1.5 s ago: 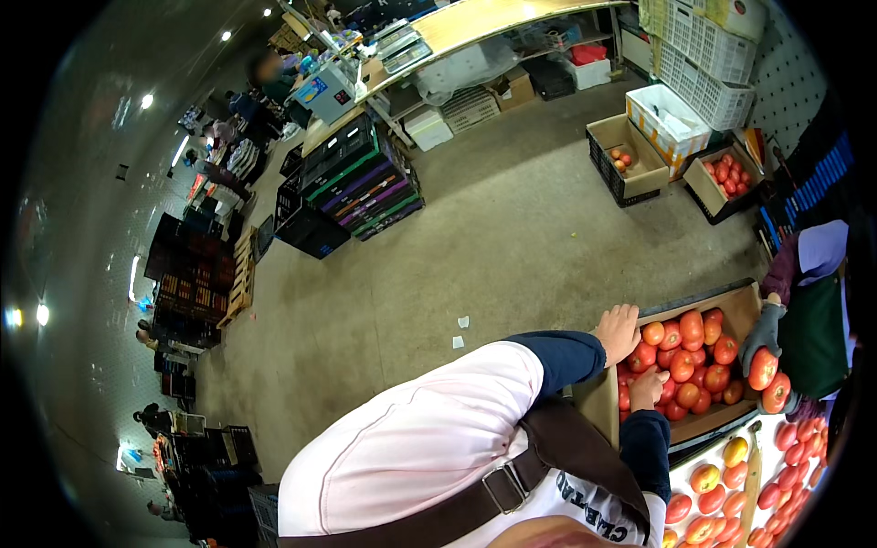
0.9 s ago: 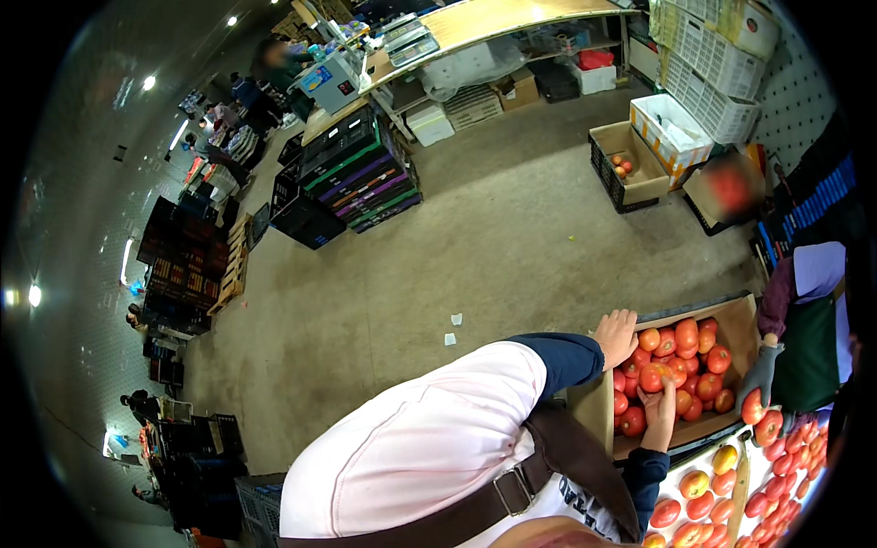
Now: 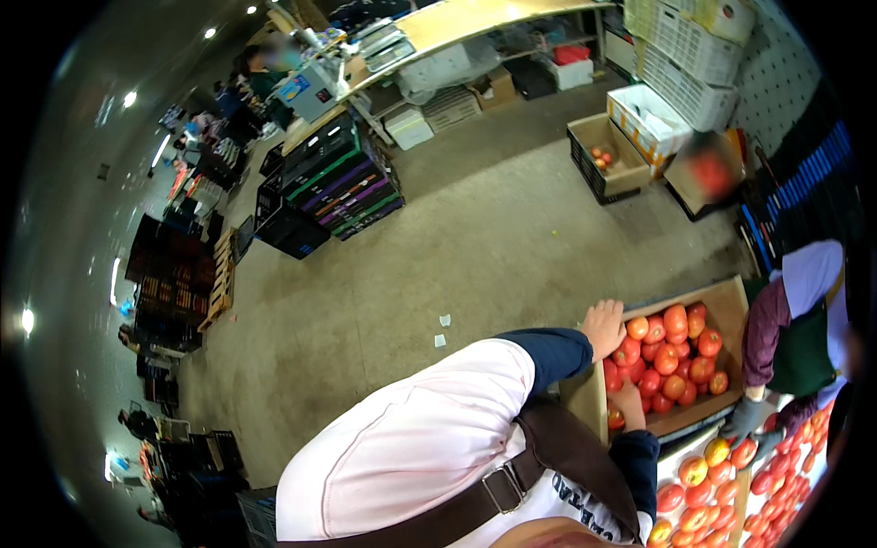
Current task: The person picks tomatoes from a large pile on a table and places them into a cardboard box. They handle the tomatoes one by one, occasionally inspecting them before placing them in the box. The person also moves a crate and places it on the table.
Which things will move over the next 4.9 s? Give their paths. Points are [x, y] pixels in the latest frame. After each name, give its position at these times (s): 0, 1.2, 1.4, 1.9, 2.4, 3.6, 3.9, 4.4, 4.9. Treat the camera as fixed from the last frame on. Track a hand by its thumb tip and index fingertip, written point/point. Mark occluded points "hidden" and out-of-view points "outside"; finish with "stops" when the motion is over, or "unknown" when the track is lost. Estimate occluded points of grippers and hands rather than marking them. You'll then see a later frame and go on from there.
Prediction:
red tomato: hidden hidden hidden hidden hidden [656, 429] [656, 448] outside hidden
left hand: [622, 325]/[620, 310] [612, 310]/[611, 288] [612, 309]/[611, 288] [614, 313]/[612, 294] stops
right hand: [611, 390]/[630, 374] outside outside [653, 427]/[643, 421] [621, 398]/[627, 392] [682, 438]/[673, 415] [683, 451]/[671, 432] outside [619, 379]/[633, 358]

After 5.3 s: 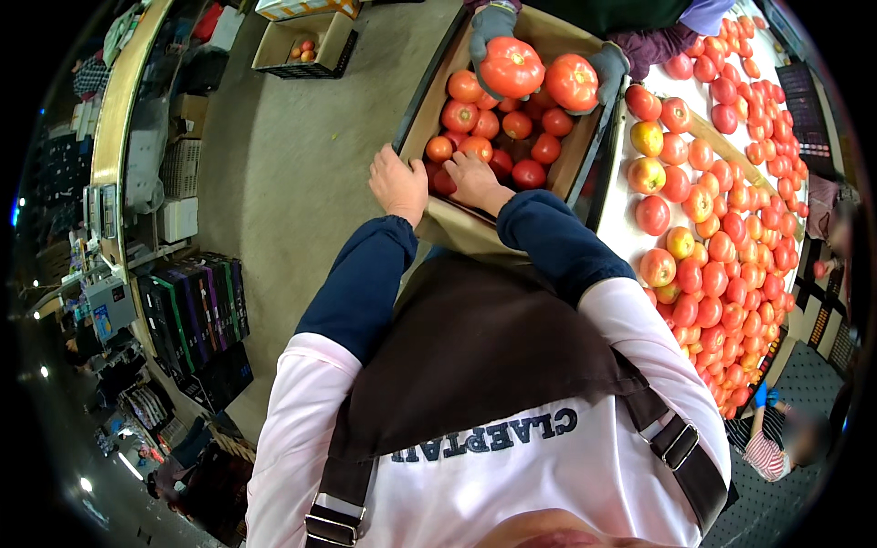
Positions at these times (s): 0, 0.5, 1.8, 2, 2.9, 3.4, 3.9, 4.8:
red tomato: [445, 178] [545, 189] [646, 216] [724, 256] hidden hidden hidden hidden
red tomato: hidden hidden hidden hidden [493, 164] [483, 156] [549, 182] [640, 211]
right hand: [453, 190]/[447, 164] [571, 158]/[535, 155] [669, 213]/[654, 200] [744, 256]/[737, 246] [493, 205]/[486, 200] [492, 138]/[479, 147] [586, 156]/[540, 162] [659, 201]/[641, 186]

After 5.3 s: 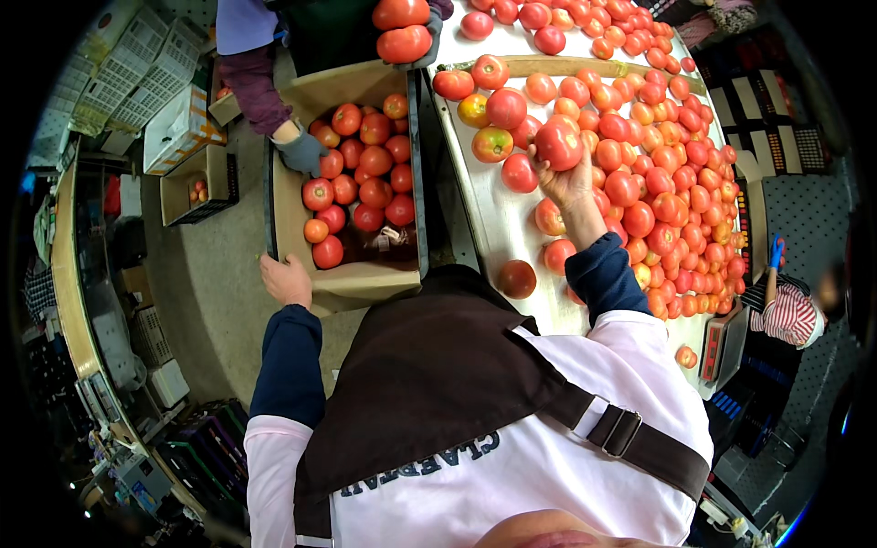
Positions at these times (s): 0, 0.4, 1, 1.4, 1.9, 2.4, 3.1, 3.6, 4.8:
cardboard-lined black crate: [349, 181] [350, 183] [351, 178] [345, 189] [350, 191] [316, 207] [350, 185] [350, 176] [346, 178]
red tomato: [558, 144] [563, 117] [534, 133] hidden hidden hidden hidden hidden hidden
large pinkish-red tomato: [506, 108] [506, 108] [506, 108] [492, 100] [360, 263] [262, 307] [180, 300] [183, 270] hidden
left hand: [286, 257]/[266, 255] [286, 258]/[266, 255] [286, 258]/[268, 258] [290, 259]/[274, 259] [293, 253]/[270, 251] [305, 270]/[303, 243] [197, 285]/[211, 271] [186, 262]/[198, 252] [297, 211]/[291, 213]
right hand: [583, 134]/[538, 132] [590, 106]/[560, 108] [515, 105]/[526, 79] [494, 120]/[511, 90] [415, 220]/[409, 196] [340, 283]/[326, 234] [410, 244]/[409, 241] [417, 244]/[418, 243] [405, 248]/[409, 250]

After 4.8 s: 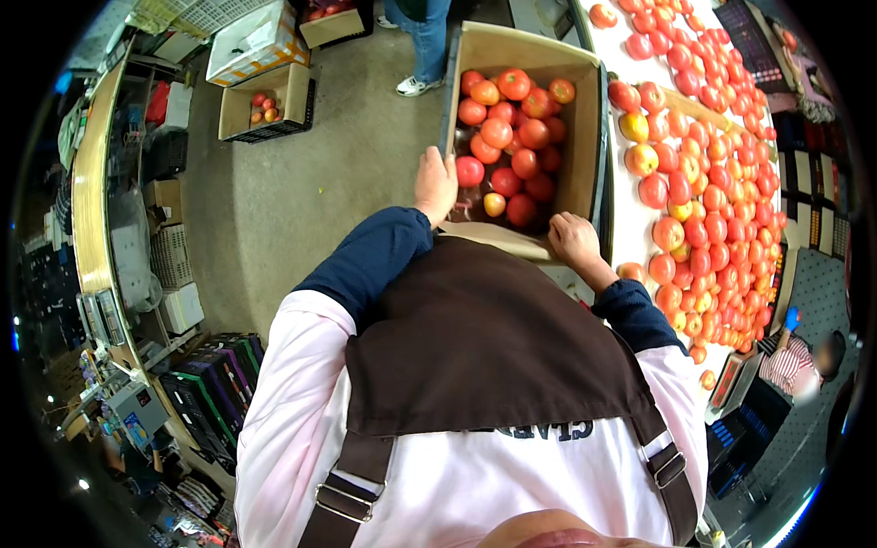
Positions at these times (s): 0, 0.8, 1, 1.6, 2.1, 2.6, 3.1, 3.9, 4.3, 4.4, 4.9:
red tomato: [469, 171] [468, 170] [466, 172] [541, 166] [622, 138] hidden hidden hidden hidden hidden hidden
red tomato: hidden hidden hidden hidden [512, 178] [512, 178] [501, 183] [500, 176] [547, 171] stops
right hand: [554, 226]/[559, 229] [461, 175]/[454, 161] [462, 185]/[459, 162] [556, 142]/[523, 141] [639, 130]/[611, 119] [642, 111]/[625, 115] [493, 188]/[490, 179] [514, 164]/[495, 158] [572, 143]/[539, 139] stops

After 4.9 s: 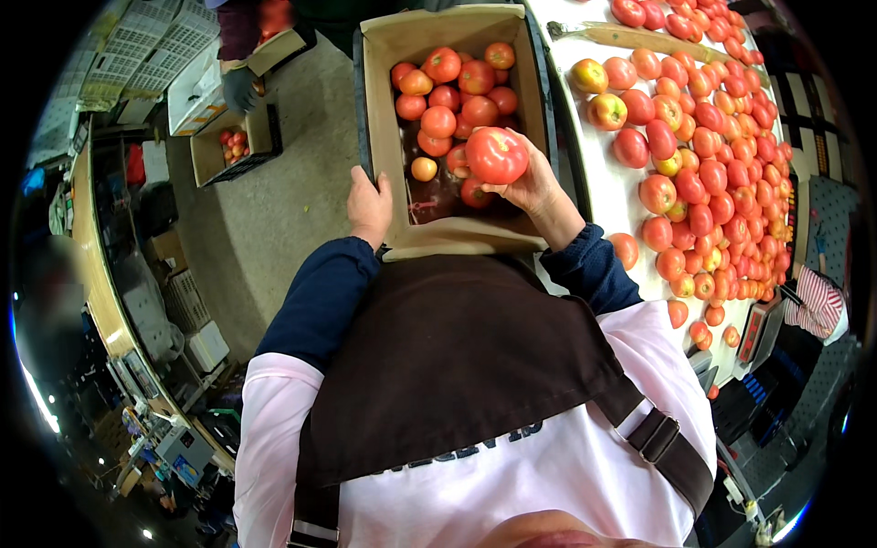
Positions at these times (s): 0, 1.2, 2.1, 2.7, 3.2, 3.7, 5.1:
red tomato: [496, 155] [634, 90] hidden hidden hidden hidden hidden
orange-red tomato: hidden hidden hidden hidden [474, 172] [488, 168] [305, 230]
left hand: [384, 173]/[367, 174] [380, 179]/[364, 178] [384, 179]/[368, 179] [387, 177]/[371, 177] [387, 176]/[369, 176] [384, 175]/[368, 176] [313, 228]/[295, 221]
right hand: [513, 127]/[476, 133] [647, 85]/[618, 76] [486, 162]/[487, 161] [498, 182]/[490, 172] [488, 132]/[448, 145] [506, 133]/[470, 142] [463, 185]/[452, 197]

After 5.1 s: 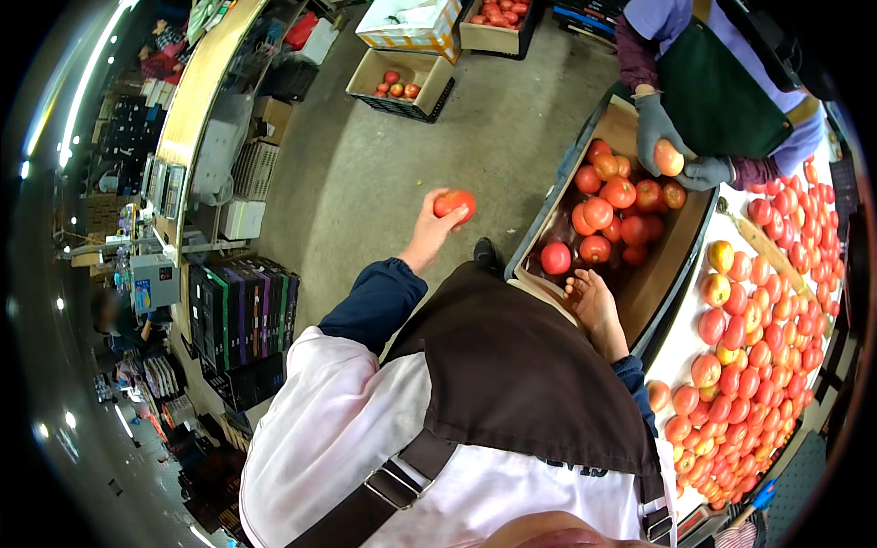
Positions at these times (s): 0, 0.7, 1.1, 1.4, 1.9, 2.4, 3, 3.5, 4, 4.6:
orange-red tomato: [455, 207] [460, 159] [459, 187] [387, 94] hidden hidden hidden hidden hidden hidden
red tomato: [595, 249] [595, 249] [595, 249] [595, 249] [595, 249] [583, 252] [612, 262] [626, 296] [686, 290] hidden
left hand: [467, 212]/[449, 193] [475, 177]/[452, 148] [467, 184]/[451, 174] [380, 102]/[364, 111] [565, 215]/[548, 185] [552, 213]/[542, 189] [553, 211]/[542, 189] [551, 209]/[540, 185] [546, 210]/[537, 184] [549, 210]/[541, 192]
right hand: [591, 270]/[576, 272] [599, 273]/[589, 274] [602, 273]/[592, 274] [602, 275]/[593, 276] [592, 271]/[588, 271] [579, 265]/[592, 247] [644, 259]/[616, 245] [655, 285]/[633, 266] [709, 293]/[683, 270] [722, 249]/[710, 249]

